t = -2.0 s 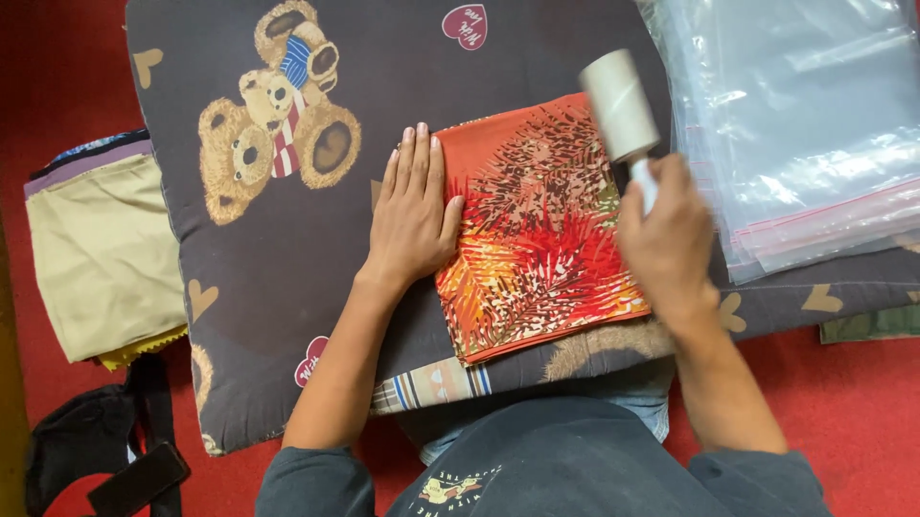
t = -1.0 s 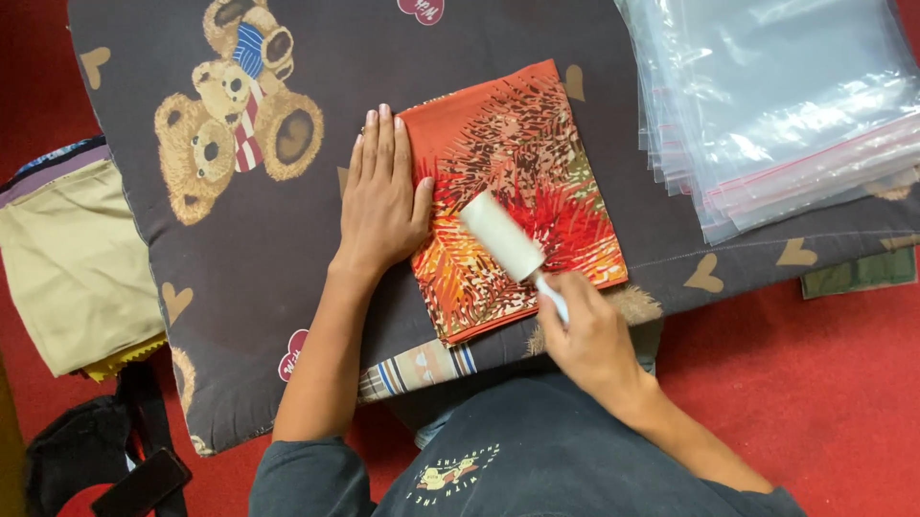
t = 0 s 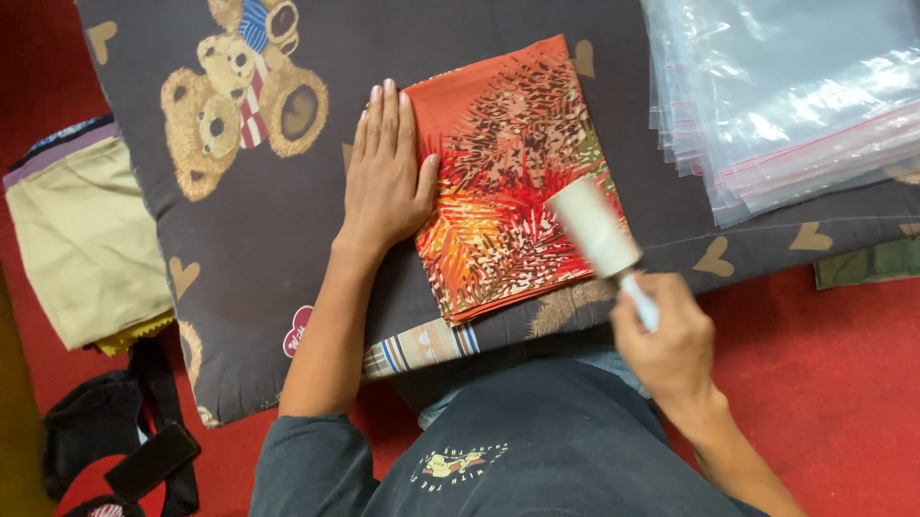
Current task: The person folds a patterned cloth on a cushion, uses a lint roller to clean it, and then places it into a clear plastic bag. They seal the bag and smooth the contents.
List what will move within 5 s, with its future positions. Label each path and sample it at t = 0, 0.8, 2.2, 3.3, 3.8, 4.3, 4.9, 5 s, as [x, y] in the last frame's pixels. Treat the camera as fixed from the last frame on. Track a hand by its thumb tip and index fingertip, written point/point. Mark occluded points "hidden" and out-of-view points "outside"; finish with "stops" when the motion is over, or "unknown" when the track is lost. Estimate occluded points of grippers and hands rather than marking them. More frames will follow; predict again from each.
white-handled lint roller: [605, 244] [483, 302] [576, 63] outside outside [893, 53] [787, 50] [787, 50]
clear plastic zip bag: hidden hidden hidden hidden [771, 30] outside outside outside
left hand: [434, 152]/[404, 92] [401, 135]/[407, 98] [407, 171]/[380, 145] [765, 158]/[767, 128] [765, 103]/[752, 107] outside [390, 106]/[386, 97] [399, 112]/[394, 100]
right hand: [625, 298]/[637, 285] [539, 297]/[540, 294] [578, 123]/[605, 113] [878, 179]/[870, 181] [899, 191]/[883, 187] [840, 132]/[864, 105] [578, 102]/[608, 32] [509, 104]/[531, 35]

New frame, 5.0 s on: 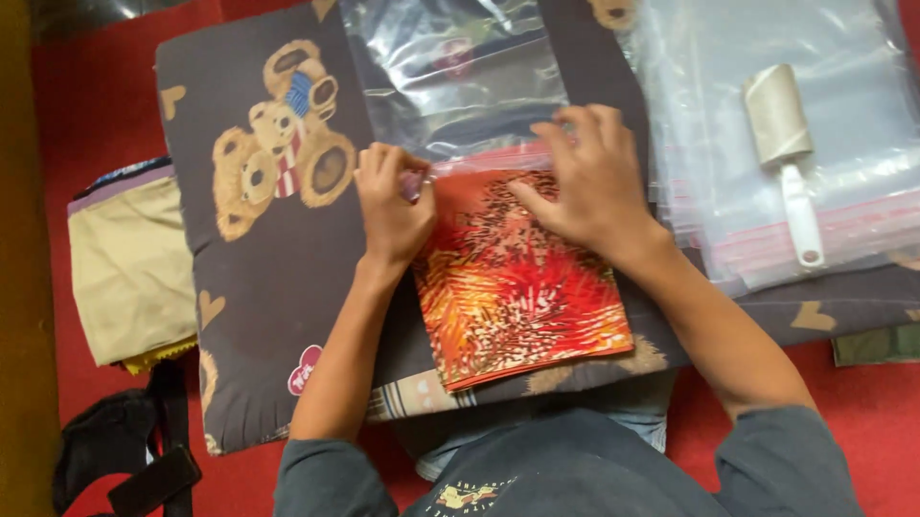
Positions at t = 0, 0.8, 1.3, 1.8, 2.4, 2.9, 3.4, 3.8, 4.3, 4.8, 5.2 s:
clear plastic zip bag: [457, 65] [481, 73] [447, 69] [422, 71] [439, 79] [449, 78] [440, 74] [443, 72] [457, 70] [450, 69] [466, 62]
left hand: [425, 184]/[421, 176] [393, 167]/[390, 168] [384, 144]/[379, 155] [382, 163]/[372, 167] [384, 175]/[374, 171] [390, 186]/[381, 182] [391, 190]/[387, 184] [393, 193]/[390, 188] [395, 194]/[393, 188] [399, 195]/[398, 189] [401, 188]/[394, 182]
right hand: [524, 185]/[547, 130] [594, 128]/[599, 120] [552, 137]/[586, 95] [544, 182]/[558, 166] [546, 224]/[558, 211] [548, 212]/[559, 200] [552, 198]/[556, 177] [548, 181]/[552, 163] [555, 182]/[558, 167] [536, 171]/[571, 131] [530, 155]/[589, 125]

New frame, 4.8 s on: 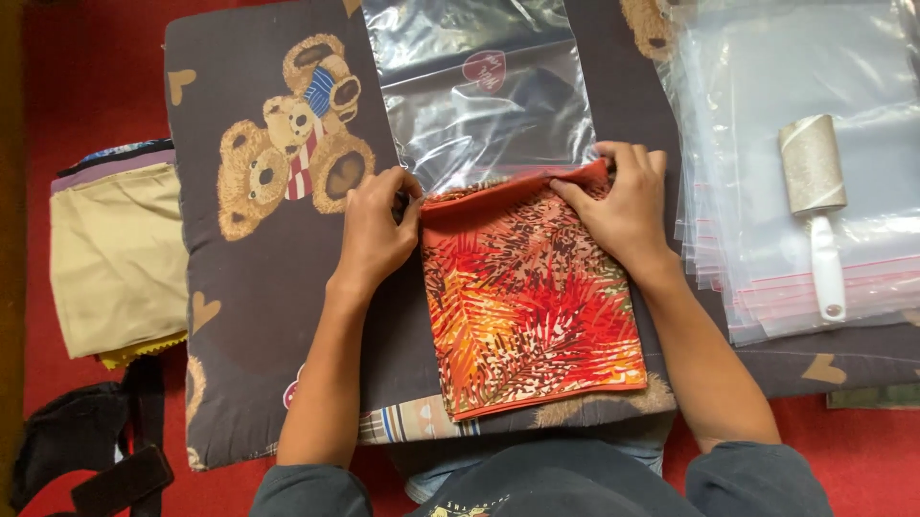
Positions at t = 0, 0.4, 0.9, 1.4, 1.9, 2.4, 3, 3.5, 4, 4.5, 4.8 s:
clear plastic zip bag: [482, 79] [499, 74] [492, 70] [502, 71] [501, 73] [492, 83] stops
left hand: [416, 205]/[417, 199] [420, 197]/[413, 192] [422, 195]/[414, 188] [426, 191]/[418, 189] [417, 187]/[411, 184] [410, 206]/[404, 182] [416, 217]/[415, 184] [424, 193]/[412, 186] [426, 217]/[415, 170] [422, 212]/[409, 182] [425, 208]/[408, 183]
right hand: [559, 190]/[600, 153] [556, 175]/[620, 149] [580, 178]/[614, 135] [565, 182]/[614, 149] [580, 163]/[627, 144] [590, 171]/[610, 141] [591, 173]/[604, 140] [589, 171]/[602, 138] [589, 171]/[603, 139] [589, 169]/[608, 149] [590, 167]/[614, 152]

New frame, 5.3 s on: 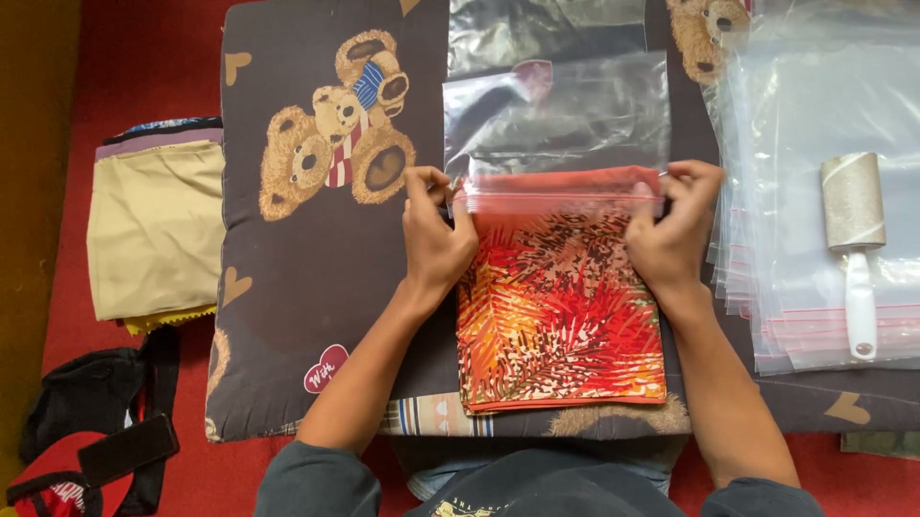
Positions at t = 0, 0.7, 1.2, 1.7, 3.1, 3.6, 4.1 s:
folded orange patterned cloth: [561, 290] [560, 281] [557, 282] [556, 278] [560, 249] [558, 238] [556, 222]
left hand: [459, 198]/[444, 182] [459, 199]/[446, 186] [464, 215]/[451, 186] [460, 219]/[450, 190] [472, 218]/[456, 195] stops
right hand: [641, 189]/[671, 172] [640, 192]/[665, 174] [641, 198]/[668, 177] [637, 210]/[660, 186] [635, 219]/[661, 192] stops

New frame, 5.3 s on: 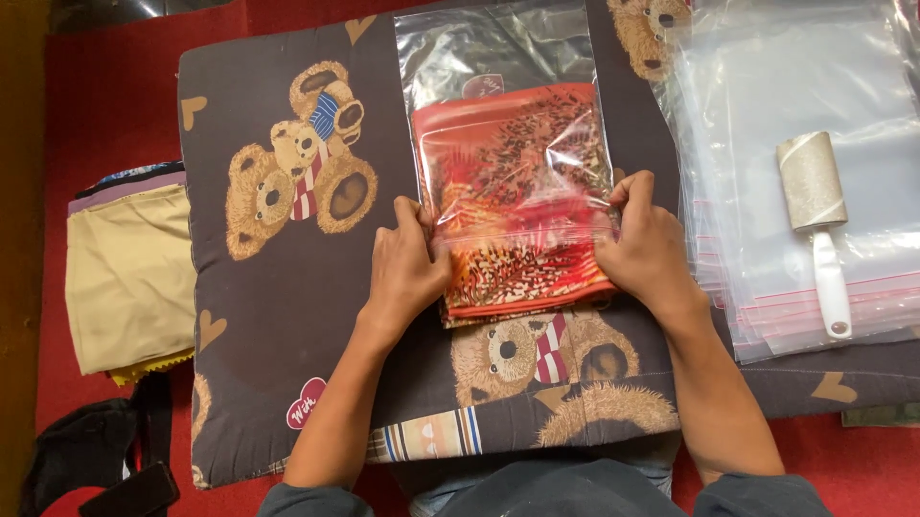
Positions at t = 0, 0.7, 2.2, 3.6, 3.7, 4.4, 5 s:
folded orange patterned cloth: [515, 203] [515, 183] [509, 145] [513, 174] [516, 178] [515, 186] [515, 186]
clear plastic zip bag: [506, 129] [505, 131] [507, 141] [517, 197] [518, 200] stops
left hand: [439, 251]/[424, 225] [445, 257]/[427, 230] [442, 249]/[435, 233] [461, 337]/[442, 305] [469, 357]/[438, 317] [491, 257]/[479, 200] [474, 254]/[481, 237]
right hand: [600, 229]/[618, 199] [594, 224]/[622, 202] [595, 225]/[613, 206] [615, 329]/[625, 299] [619, 331]/[628, 302] [550, 287]/[564, 224] [644, 326]/[641, 304]

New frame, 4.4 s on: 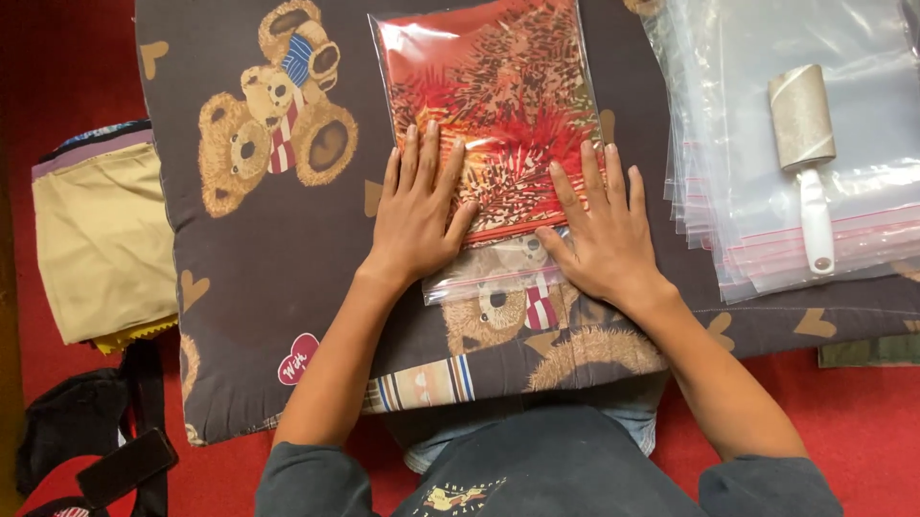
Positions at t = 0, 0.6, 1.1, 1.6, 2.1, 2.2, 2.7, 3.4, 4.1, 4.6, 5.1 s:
left hand: [477, 202]/[463, 142] [459, 198]/[465, 180] stops
right hand: [537, 230]/[551, 163] [630, 267]/[628, 244] [623, 251]/[630, 252] [619, 254]/[627, 249] [609, 260]/[614, 255] [603, 262]/[609, 258] [590, 263]/[597, 256] [576, 266]/[580, 258] [556, 266]/[563, 264] [545, 268]/[550, 264] [535, 268]/[539, 264]

